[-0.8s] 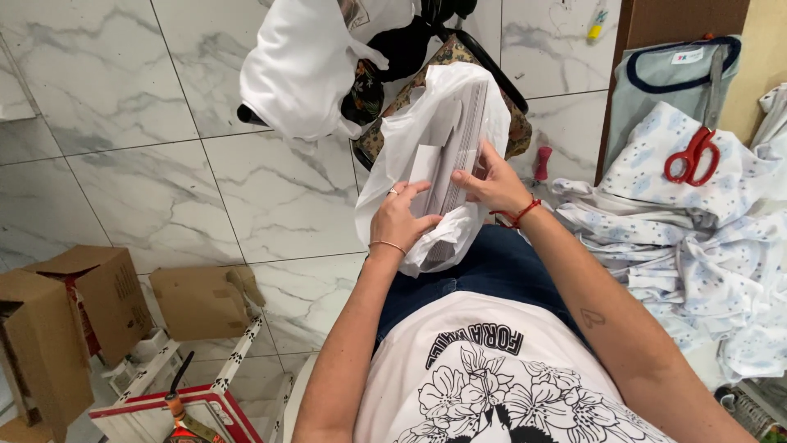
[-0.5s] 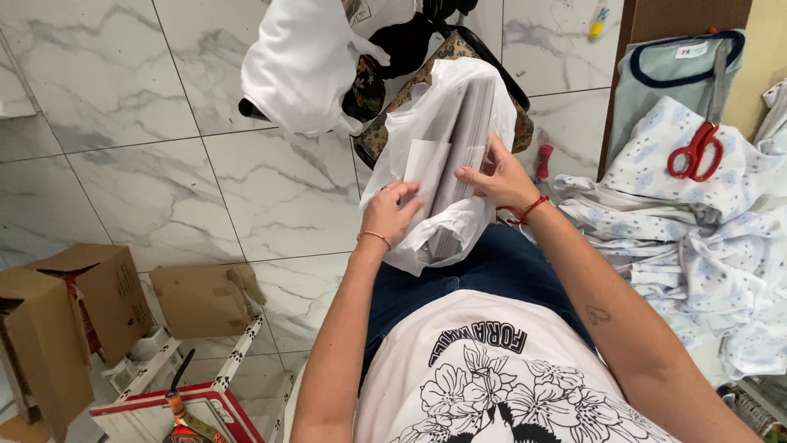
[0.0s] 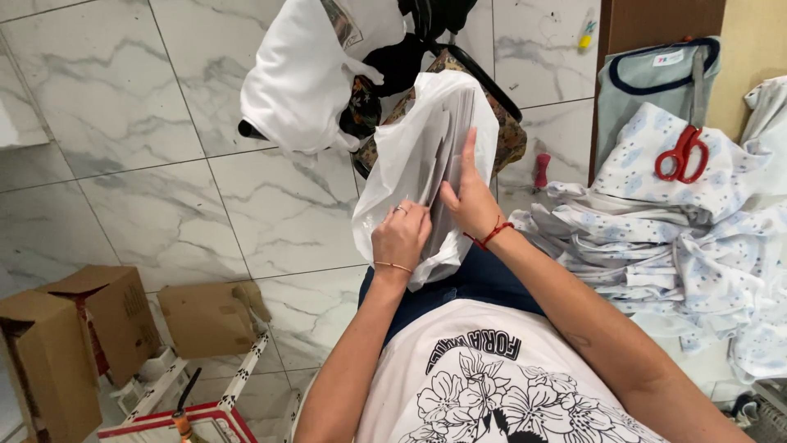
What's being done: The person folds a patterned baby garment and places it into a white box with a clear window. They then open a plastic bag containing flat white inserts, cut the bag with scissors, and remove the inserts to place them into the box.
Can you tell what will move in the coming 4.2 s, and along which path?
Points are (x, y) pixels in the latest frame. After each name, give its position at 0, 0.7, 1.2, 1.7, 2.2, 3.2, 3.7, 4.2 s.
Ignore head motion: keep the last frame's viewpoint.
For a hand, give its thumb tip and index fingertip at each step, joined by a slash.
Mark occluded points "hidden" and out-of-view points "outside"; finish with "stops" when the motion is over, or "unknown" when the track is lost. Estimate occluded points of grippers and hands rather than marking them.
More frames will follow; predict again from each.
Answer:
white plastic bag: (418, 172) (427, 178) (466, 222) (469, 233) (521, 237) (490, 173) (445, 175) (445, 175)
stack of flat white windowed cardboard sheets: (428, 166) (456, 176) (465, 171) (482, 152) (509, 138) (631, 218) outside (712, 385)
small white printed label: hidden hidden hidden hidden hidden hidden outside (644, 360)
left hand: (424, 215)/(422, 214) (448, 222)/(443, 225) (442, 214)/(435, 221) (430, 181)/(422, 186) (465, 166)/(455, 178) (563, 267)/(554, 270) outside (625, 439)/(614, 421)
right hand: (448, 187)/(471, 130) (473, 187)/(521, 126) (565, 170)/(494, 170) (514, 227)/(500, 238) (508, 335)/(553, 349) (493, 283)/(499, 277) outside/(767, 403) (725, 426)/(738, 415)

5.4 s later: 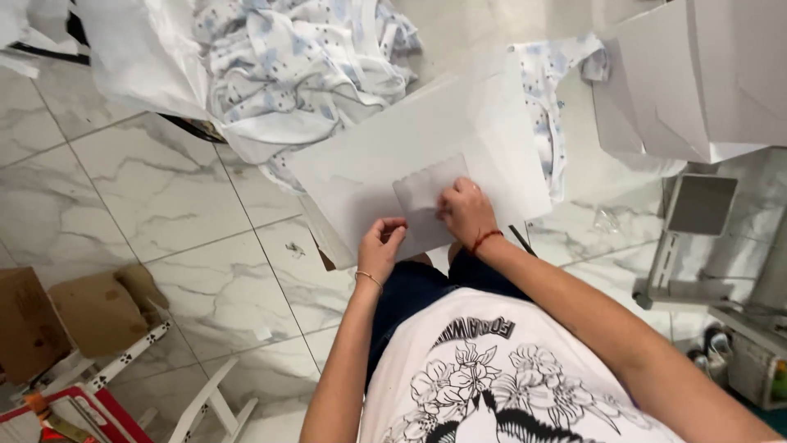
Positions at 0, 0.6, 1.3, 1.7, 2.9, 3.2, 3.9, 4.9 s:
stack of flat white windowed cardboard sheets: (418, 166) (441, 170) (441, 170) (441, 170) (441, 170) (435, 172) (424, 181) (399, 188)
small white printed label: (424, 192) (514, 230) (496, 219) (494, 220) (491, 224) (551, 227) hidden hidden
blue-patterned white baby garment: (545, 92) (545, 92) (545, 92) (545, 92) (545, 92) (545, 92) (548, 96) outside
left hand: (403, 229)/(403, 222) (487, 233)/(483, 216) (487, 227)/(484, 215) (485, 230)/(483, 217) (484, 232)/(480, 218) (409, 212)/(395, 195) (363, 226)/(327, 215) (345, 249)/(307, 236)
right hand: (441, 216)/(446, 202) (523, 253)/(517, 230) (521, 220)/(515, 200) (518, 221)/(512, 201) (514, 226)/(508, 206) (571, 236)/(571, 218) (543, 136)/(554, 131) (468, 108)/(500, 57)

